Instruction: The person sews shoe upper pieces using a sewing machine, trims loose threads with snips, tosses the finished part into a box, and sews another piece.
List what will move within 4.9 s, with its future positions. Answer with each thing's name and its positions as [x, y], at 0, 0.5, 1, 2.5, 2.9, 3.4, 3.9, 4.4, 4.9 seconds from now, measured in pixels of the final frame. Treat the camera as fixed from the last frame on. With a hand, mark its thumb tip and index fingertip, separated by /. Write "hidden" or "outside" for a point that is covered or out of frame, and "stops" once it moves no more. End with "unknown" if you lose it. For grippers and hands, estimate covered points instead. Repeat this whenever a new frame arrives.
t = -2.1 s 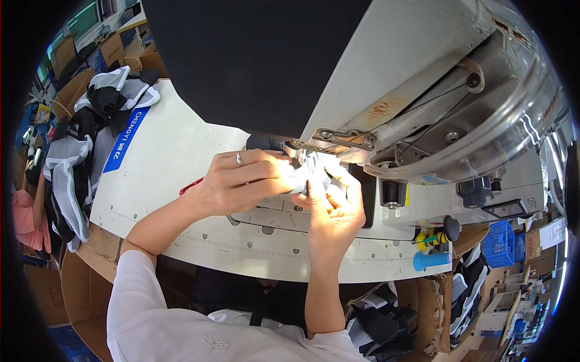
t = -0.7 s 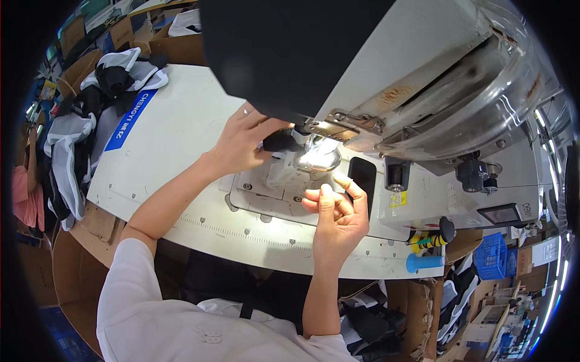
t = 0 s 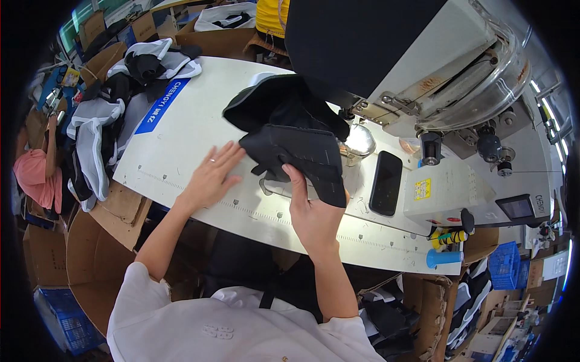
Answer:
black and grey shoe upper: [295, 136] [247, 185] [211, 184] [301, 186] [301, 183] [306, 182] [323, 172] [323, 164] [329, 158]
left hand: [230, 168]/[234, 143] [248, 188]/[242, 163] [145, 207]/[151, 172] [317, 142]/[307, 157] [318, 137]/[308, 157] [320, 151]/[296, 99] [287, 232]/[314, 216] [317, 247]/[331, 215] [292, 204]/[334, 190]
right hand: [292, 169]/[303, 156] [273, 200]/[280, 183] [283, 166]/[279, 164] [362, 161]/[358, 154] [361, 159]/[360, 154] [353, 184]/[360, 165] [356, 196]/[345, 189] [367, 189]/[353, 177] [365, 179]/[360, 164]

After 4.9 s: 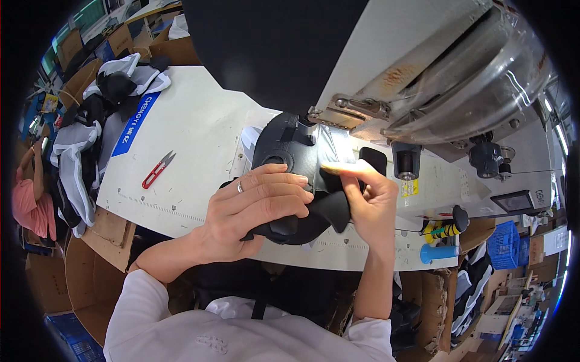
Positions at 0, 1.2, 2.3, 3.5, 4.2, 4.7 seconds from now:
black and grey shoe upper: [295, 167] [316, 174] [321, 176] [257, 180] [292, 153] [289, 154]
left hand: [259, 223]/[300, 206] [257, 202]/[300, 188] [270, 177]/[305, 163] [215, 147]/[216, 128] [272, 174]/[293, 169] [277, 174]/[291, 168]
right hand: [340, 184]/[332, 168] [349, 179]/[331, 167] [360, 152]/[360, 151] [314, 192]/[322, 175] [339, 156]/[335, 152] [339, 153]/[333, 145]

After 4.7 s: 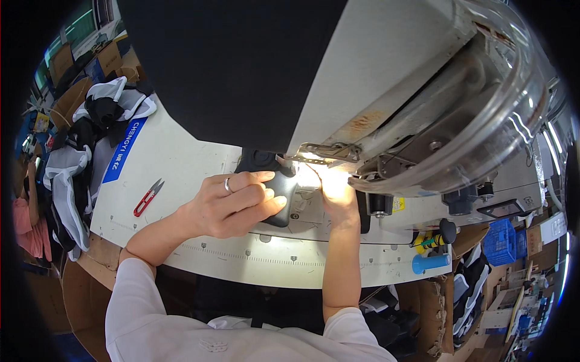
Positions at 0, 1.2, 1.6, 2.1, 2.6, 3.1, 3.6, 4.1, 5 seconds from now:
black and grey shoe upper: [275, 181] [276, 176] [196, 144] [235, 243] [274, 252] [271, 258] [284, 249] [274, 251] [266, 255]
left hand: [263, 204]/[275, 199] [260, 189]/[279, 178] [163, 105]/[168, 101] [235, 176]/[242, 147] [269, 192]/[270, 165] [270, 215]/[261, 186] [265, 227]/[252, 195] [260, 199]/[257, 183] [279, 175]/[274, 172]
right hand: [325, 176]/[318, 167] [334, 165]/[331, 164] [221, 215]/[240, 205] [233, 240]/[266, 238] [291, 218]/[290, 214] [298, 259]/[290, 263] [313, 260]/[295, 240] [301, 249]/[283, 236] [295, 215]/[290, 219]

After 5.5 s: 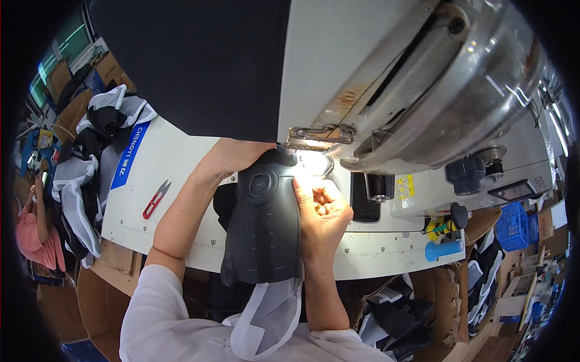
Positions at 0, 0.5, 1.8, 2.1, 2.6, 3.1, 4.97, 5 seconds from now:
black and grey shoe upper: [265, 231] [260, 230] [295, 216] [283, 231] [275, 232] [285, 249] [336, 265] [337, 265]
red thread snips: [156, 200] [156, 200] [156, 200] [157, 196] [210, 245] [207, 240] [258, 235] [260, 235]
left hand: [276, 144]/[282, 132] [275, 141]/[277, 134] [251, 140]/[253, 133] [152, 204]/[151, 196] [210, 250]/[210, 235] [218, 244]/[206, 224] [256, 249]/[257, 233] [257, 248]/[258, 231]
right hand: [297, 183]/[299, 184] [294, 182]/[296, 184] [307, 221]/[322, 198] [255, 265]/[255, 265] [248, 267]/[246, 264] [282, 269]/[284, 262] [372, 271]/[362, 249] [374, 273]/[366, 249]

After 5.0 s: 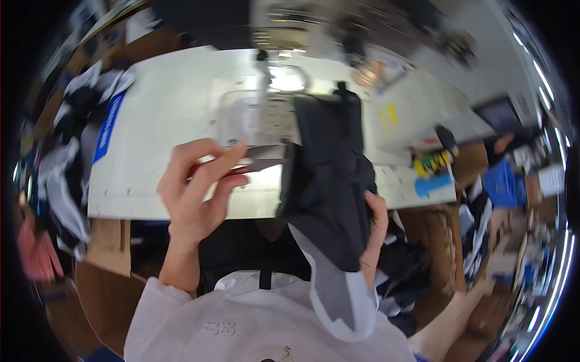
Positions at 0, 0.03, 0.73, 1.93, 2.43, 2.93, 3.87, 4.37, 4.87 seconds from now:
black and grey shoe upper: [328, 195] [329, 195] [380, 269] hidden hidden hidden hidden hidden hidden
black and grey shoe upper: [89, 91] [89, 91] hidden [70, 102] [64, 62] [185, 94] [188, 103] [220, 92] [250, 108]
red thread snips: [243, 160] [246, 160] hidden [143, 138] stops
left hand: [241, 173]/[240, 148] [242, 171]/[241, 146] [277, 151]/[282, 124] [99, 81]/[89, 84] [84, 55]/[89, 43] [176, 159]/[161, 135] [160, 115]/[173, 86] [195, 63]/[187, 46] [235, 101]/[240, 85]
right hand: [367, 194]/[353, 173] [369, 195]/[357, 174] [389, 290]/[407, 282] [285, 181]/[288, 164] [257, 151]/[257, 129] [223, 48]/[236, 40] [223, 74]/[236, 57] [332, 68]/[336, 68] [335, 86]/[340, 85]

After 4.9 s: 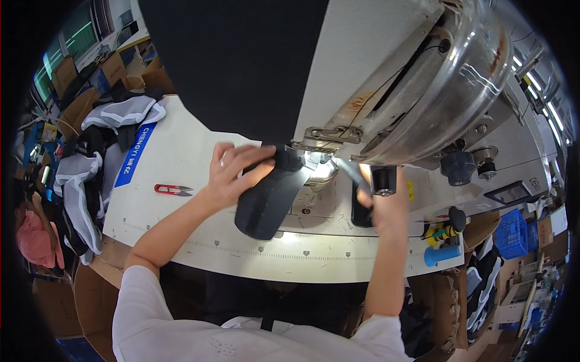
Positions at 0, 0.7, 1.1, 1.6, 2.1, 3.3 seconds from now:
black and grey shoe upper: [276, 186] [284, 193] [293, 184] [294, 181] [305, 171] [289, 194]
left hand: [263, 172]/[269, 160] [278, 194]/[290, 177] [278, 180]/[289, 167] [276, 189]/[288, 161] [267, 155]/[278, 147] [283, 202]/[296, 168]
right hand: [358, 167]/[363, 165] [340, 189]/[341, 183] [341, 185]/[340, 167] [342, 183]/[338, 166] [331, 190]/[334, 171] [306, 199]/[318, 176]

